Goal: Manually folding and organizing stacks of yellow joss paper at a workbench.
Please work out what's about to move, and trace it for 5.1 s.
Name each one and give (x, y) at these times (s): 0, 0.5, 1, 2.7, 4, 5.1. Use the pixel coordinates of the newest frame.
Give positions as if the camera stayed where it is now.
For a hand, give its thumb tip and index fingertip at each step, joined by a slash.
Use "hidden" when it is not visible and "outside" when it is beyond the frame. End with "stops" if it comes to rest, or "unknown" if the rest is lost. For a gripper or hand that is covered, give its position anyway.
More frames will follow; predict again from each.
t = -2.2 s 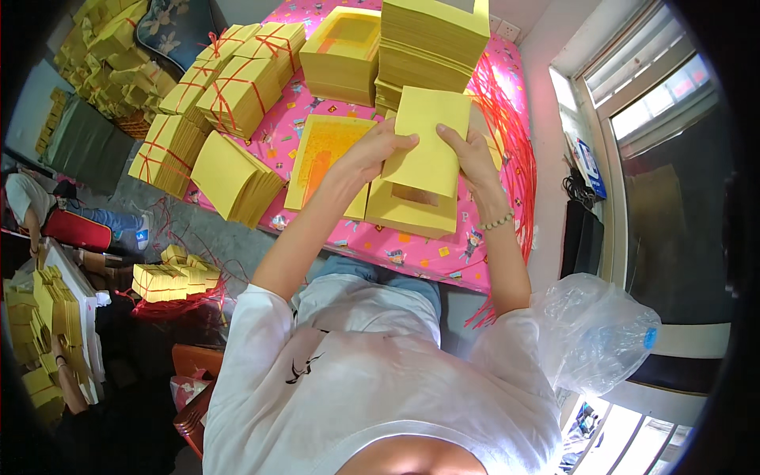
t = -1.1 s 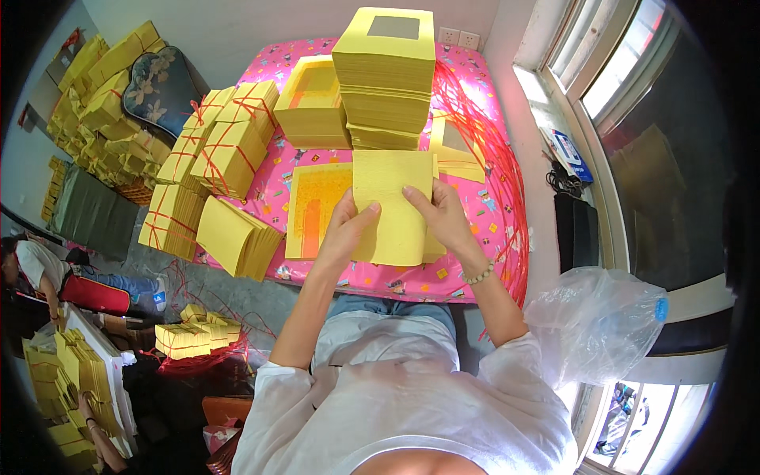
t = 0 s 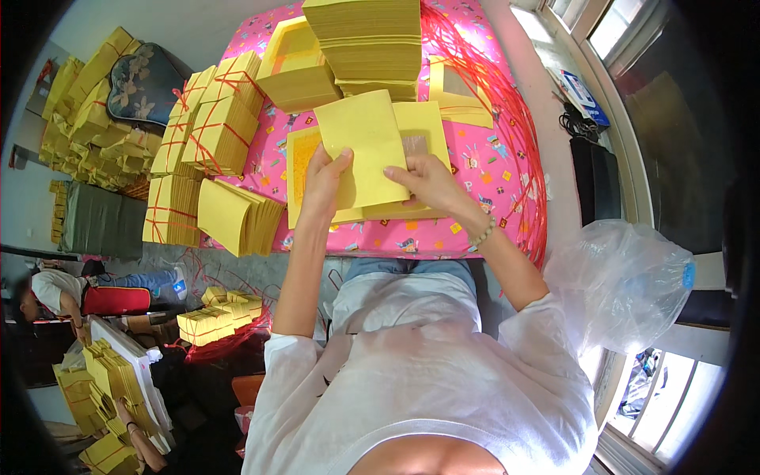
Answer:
folded plain yellow joss paper packet: (362, 148) (367, 161) (381, 181) (497, 165) (488, 159) (488, 159)
stack of yellow joss paper with silver foil square: (412, 150) (412, 150) (412, 150) (412, 150) (389, 176) (368, 179)
left hand: (351, 149)/(349, 132) (354, 163)/(344, 142) (368, 179)/(360, 153) (349, 200)/(345, 190) (395, 205)/(363, 178) (449, 245)/(432, 205)
right hand: (385, 169)/(390, 183) (398, 154)/(398, 165) (413, 132)/(413, 146) (510, 174)/(506, 171) (440, 167)/(451, 137) (440, 162)/(427, 154)

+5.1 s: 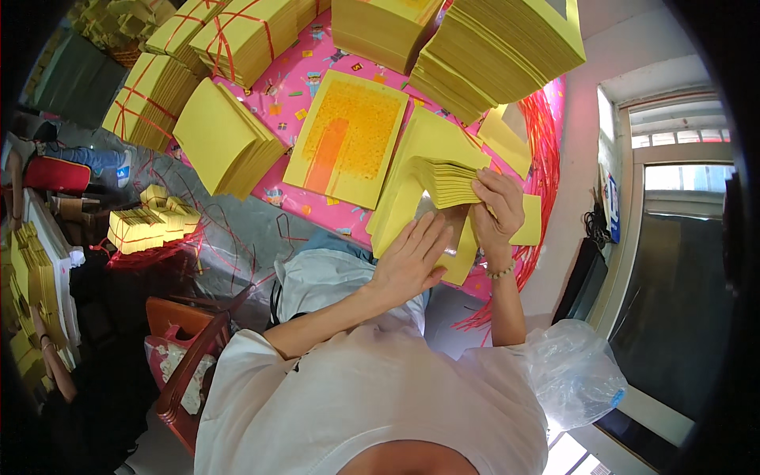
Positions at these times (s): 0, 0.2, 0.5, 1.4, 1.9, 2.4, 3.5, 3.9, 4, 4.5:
left hand: (441, 272)/(448, 229) (440, 273)/(449, 230) (442, 271)/(447, 230) (432, 209)/(437, 205) (431, 209)/(437, 206) (430, 212)/(437, 206) (432, 209)/(438, 203) (425, 201)/(433, 200) (421, 195)/(431, 192) (370, 224)/(361, 211)
right hand: (478, 196)/(476, 184) (478, 197)/(476, 188) (476, 198)/(475, 189) (468, 202)/(470, 191) (467, 203)/(471, 196) (468, 208)/(471, 200) (466, 208)/(461, 171) (474, 234)/(502, 215) (466, 240)/(482, 222) (455, 242)/(457, 230)

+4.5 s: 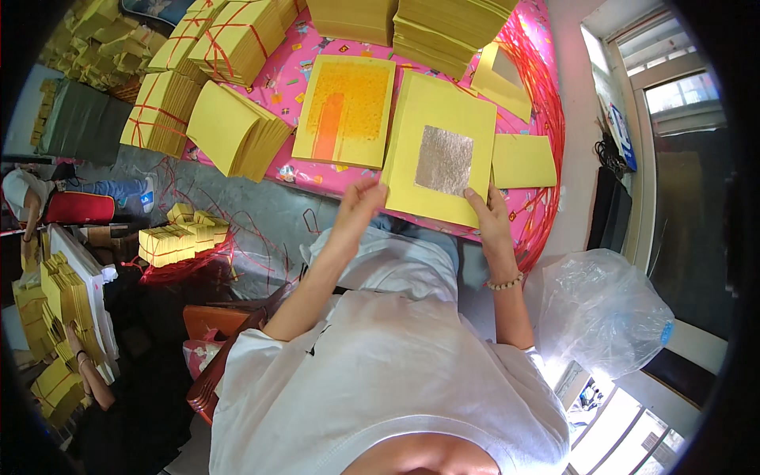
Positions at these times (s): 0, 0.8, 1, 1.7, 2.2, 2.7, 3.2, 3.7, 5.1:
stack of yellow joss paper with silver foil square: (443, 154) (447, 151) (446, 151) (443, 147) (441, 148) (445, 196) (456, 192) (462, 163) (456, 165)
left hand: (380, 184)/(371, 177) (407, 202)/(384, 171) (405, 201)/(380, 176) (405, 212)/(386, 174) (385, 200)/(388, 177) (379, 222)/(380, 216) (434, 227)/(404, 211) (383, 176)/(391, 177) (392, 186)/(411, 188)
right hand: (469, 192)/(470, 181) (474, 191)/(476, 178) (474, 189)/(475, 175) (474, 183)/(478, 169) (461, 186)/(467, 176) (469, 235)/(477, 224) (485, 245)/(462, 236) (490, 216)/(469, 209) (491, 215)/(471, 212)

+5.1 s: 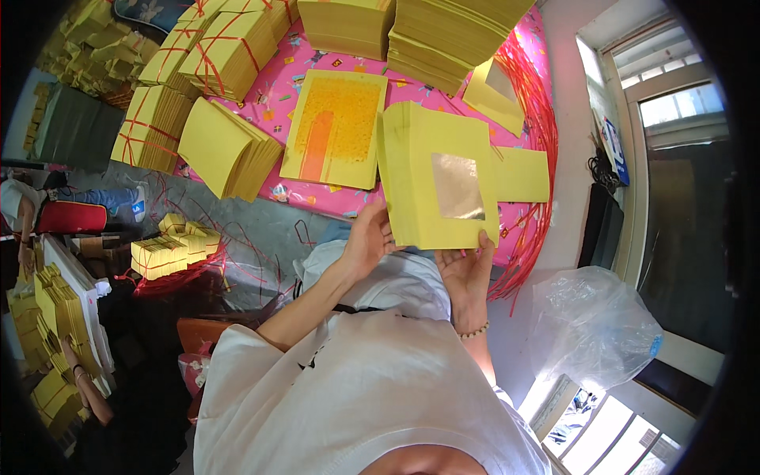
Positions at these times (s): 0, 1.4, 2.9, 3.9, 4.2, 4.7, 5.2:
stack of yellow joss paper with silver foil square: (449, 183) (462, 184) (435, 144) (429, 149) (429, 149) (428, 150) (431, 155)
left hand: (386, 205)/(404, 205) (322, 124)/(386, 133) (419, 193)/(425, 194) (402, 223)/(381, 186) (399, 224)/(376, 185) (399, 218)/(378, 193) (395, 221)/(377, 194)
right hand: (484, 233)/(463, 229) (558, 198)/(535, 176) (441, 103)/(446, 84) (477, 205)/(470, 189) (444, 225)/(475, 194) (443, 220)/(475, 193) (445, 227)/(478, 202)

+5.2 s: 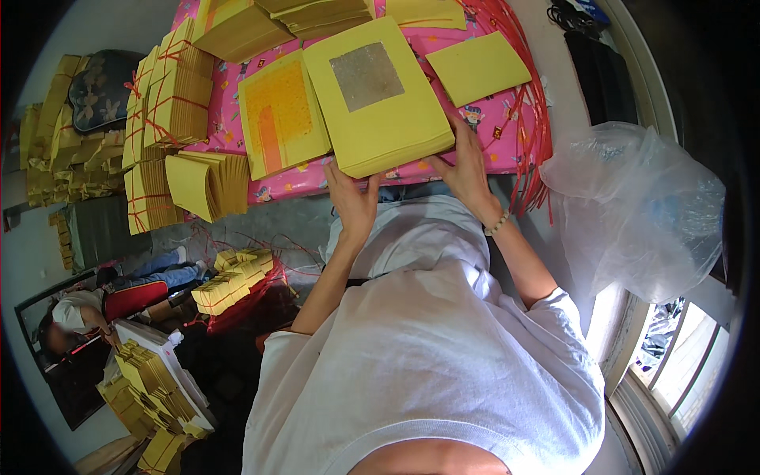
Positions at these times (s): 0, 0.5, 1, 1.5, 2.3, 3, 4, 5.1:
left hand: (377, 172)/(345, 154) (367, 165)/(323, 143) (392, 151)/(382, 113) (393, 152)/(388, 123) (379, 134)/(378, 121) (395, 138)/(390, 122) (385, 132)/(377, 124) (393, 135)/(390, 126)
right hand: (431, 155)/(448, 113) (426, 156)/(448, 110) (437, 140)/(435, 116) (379, 22)/(375, 11) (453, 96)/(449, 83) (442, 134)/(439, 111) (439, 117)/(438, 101) (406, 131)/(424, 88)

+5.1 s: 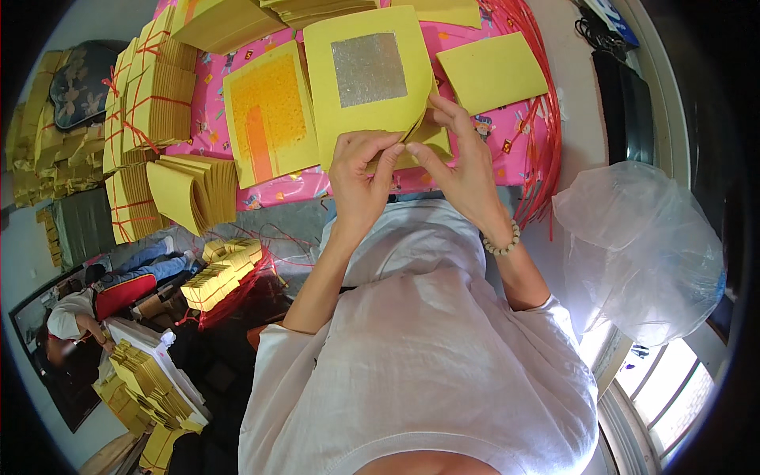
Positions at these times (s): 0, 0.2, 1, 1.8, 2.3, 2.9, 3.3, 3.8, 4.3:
left hand: (398, 148)/(395, 137) (398, 149)/(395, 138) (402, 152)/(393, 132) (402, 154)/(394, 134) (387, 135)/(367, 120) (385, 135)/(364, 131) (399, 143)/(379, 135) (404, 151)/(384, 133) (399, 147)/(385, 133)
right hand: (414, 146)/(437, 98) (412, 147)/(437, 100) (410, 143)/(434, 100) (407, 145)/(433, 99) (448, 140)/(453, 109) (450, 150)/(455, 133) (447, 147)/(455, 139) (438, 131)/(447, 123) (442, 136)/(446, 127)

